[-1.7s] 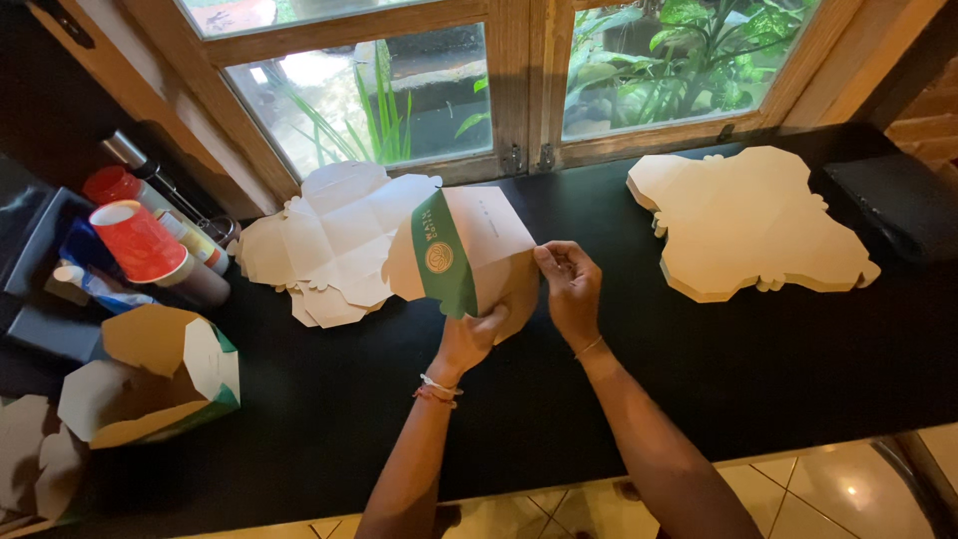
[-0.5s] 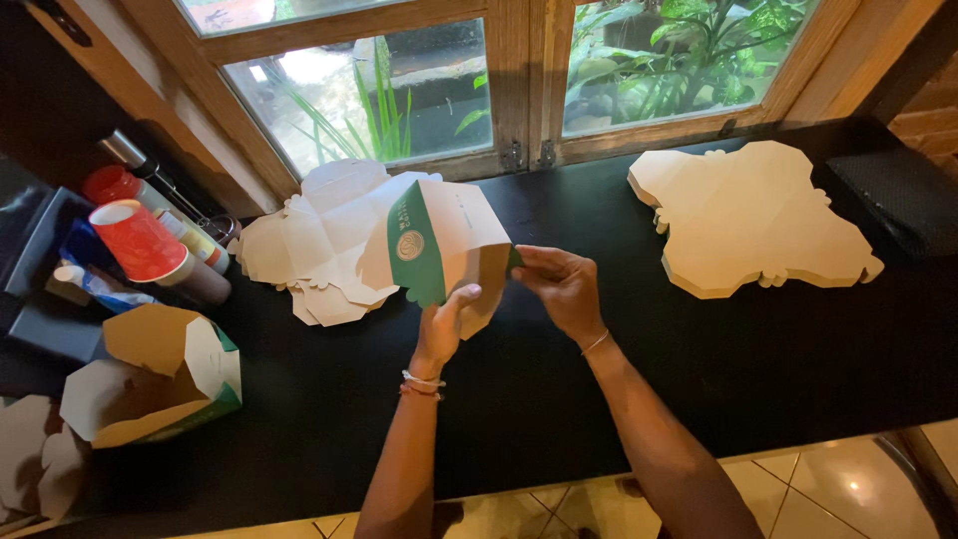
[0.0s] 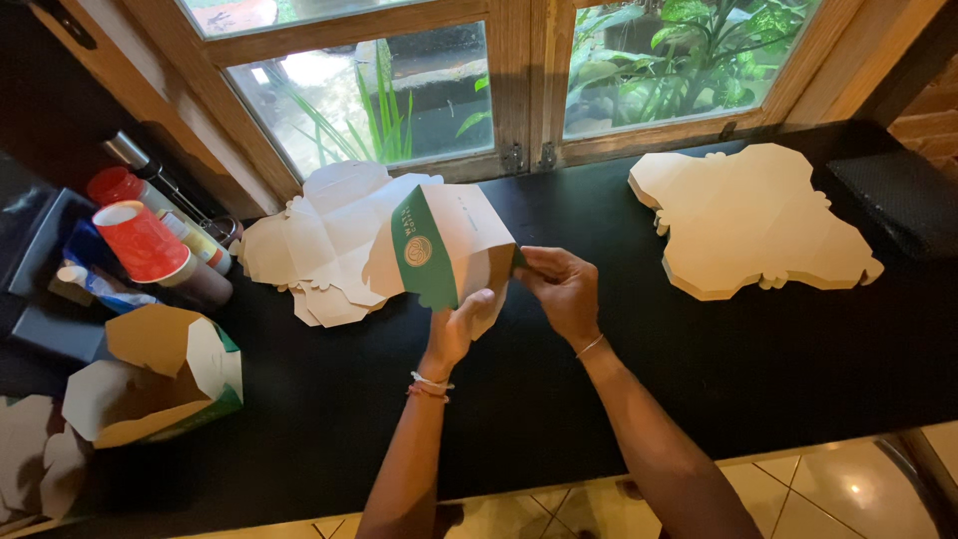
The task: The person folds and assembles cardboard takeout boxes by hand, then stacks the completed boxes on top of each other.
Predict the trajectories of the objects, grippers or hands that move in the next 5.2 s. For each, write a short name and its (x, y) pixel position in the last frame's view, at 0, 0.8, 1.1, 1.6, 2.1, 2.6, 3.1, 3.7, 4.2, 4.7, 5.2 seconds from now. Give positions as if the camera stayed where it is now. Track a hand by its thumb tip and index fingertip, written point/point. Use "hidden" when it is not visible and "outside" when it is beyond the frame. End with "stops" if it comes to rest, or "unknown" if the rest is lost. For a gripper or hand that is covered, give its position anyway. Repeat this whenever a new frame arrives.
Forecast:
green and white cardboard takeout box: (448, 253) (458, 258) (456, 267) (455, 269) (451, 262) (459, 253) (466, 249) (458, 250) (456, 246) (454, 282) (473, 278)
left hand: (487, 286)/(476, 251) (522, 297)/(512, 264) (532, 307)/(508, 277) (551, 307)/(523, 287) (500, 289)/(486, 266) (478, 295)/(476, 273) (470, 268)/(459, 252) (456, 259)/(461, 275) (459, 267)/(463, 274) (508, 291)/(500, 277) (559, 327)/(537, 316)
right hand: (515, 270)/(522, 246) (528, 259)/(529, 251) (528, 258)/(530, 251) (523, 260)/(514, 246) (521, 261)/(525, 244) (530, 257)/(528, 246) (531, 256)/(529, 247) (525, 258)/(523, 248) (520, 262)/(521, 252) (527, 260)/(526, 249) (530, 257)/(530, 247)

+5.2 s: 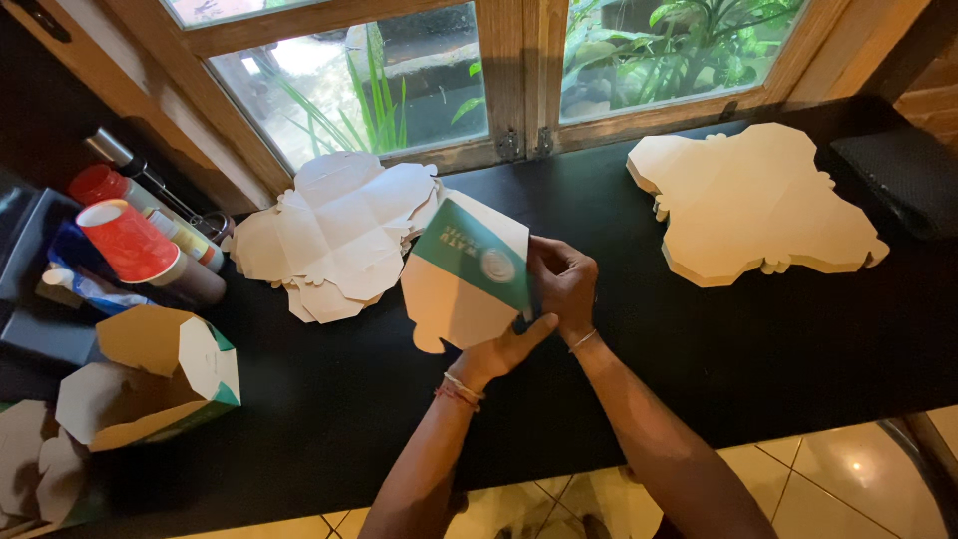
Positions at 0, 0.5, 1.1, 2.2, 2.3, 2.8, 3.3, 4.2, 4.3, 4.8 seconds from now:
green and white cardboard takeout box: (467, 269) (475, 287) (468, 275) (451, 261) (456, 259) (459, 255) (458, 233) (455, 235) (464, 234) (466, 234)
left hand: (555, 318)/(533, 307) (533, 318)/(520, 316) (543, 323)/(522, 292) (565, 335)/(511, 264) (567, 332)/(509, 265) (550, 316)/(500, 263) (485, 263)/(490, 288) (456, 269)/(459, 264) (465, 272)/(470, 269) (465, 274)/(473, 271)
right hand: (525, 247)/(525, 236) (501, 273)/(488, 249) (527, 250)/(524, 233) (517, 253)/(507, 238) (519, 251)/(509, 239) (516, 251)/(511, 240) (517, 252)/(520, 243) (496, 277)/(495, 258) (495, 274)/(501, 263) (497, 284)/(513, 271)

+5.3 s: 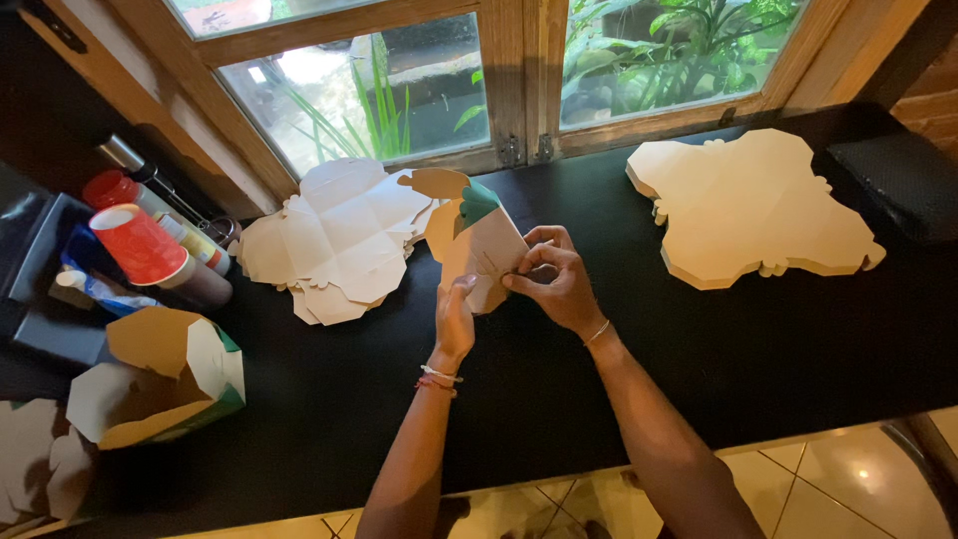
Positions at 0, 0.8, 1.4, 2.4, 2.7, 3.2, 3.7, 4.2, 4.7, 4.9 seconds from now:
left hand: (470, 280)/(475, 277) (464, 287)/(472, 284) (497, 265)/(492, 267) (494, 263)/(492, 277) (499, 263)/(493, 277) (500, 263)/(500, 277) (477, 259)/(474, 254) (487, 263)/(482, 250) (475, 261)/(471, 249) (477, 256)/(483, 261)
right hand: (504, 281)/(521, 274) (503, 280)/(519, 271) (504, 276)/(518, 267) (511, 274)/(522, 269) (518, 272)/(531, 272) (518, 273)/(529, 271) (504, 271)/(508, 260) (508, 267)/(530, 240) (504, 273)/(515, 261) (504, 273)/(514, 265)

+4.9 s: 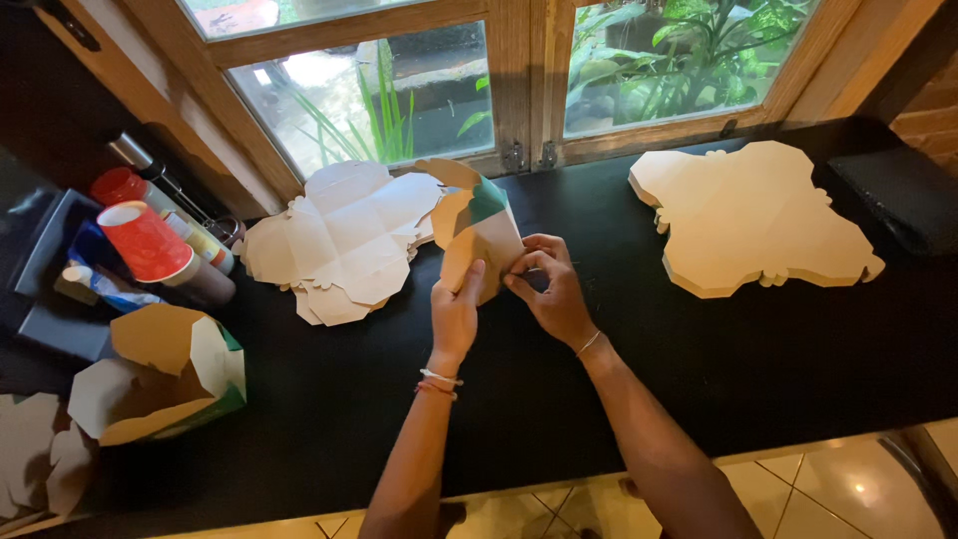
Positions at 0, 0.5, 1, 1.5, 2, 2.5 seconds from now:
green and white cardboard takeout box: (474, 228) (469, 228) (462, 230) (461, 235) (515, 249) (485, 261)
left hand: (478, 260)/(484, 265) (490, 266)/(482, 283) (483, 264)/(490, 267) (506, 276)/(487, 268) (534, 313)/(534, 288) (519, 318)/(519, 282)
right hand: (504, 278)/(514, 270) (508, 274)/(515, 270) (507, 277)/(514, 266) (508, 268)/(523, 253) (565, 237)/(552, 215) (538, 253)/(568, 220)

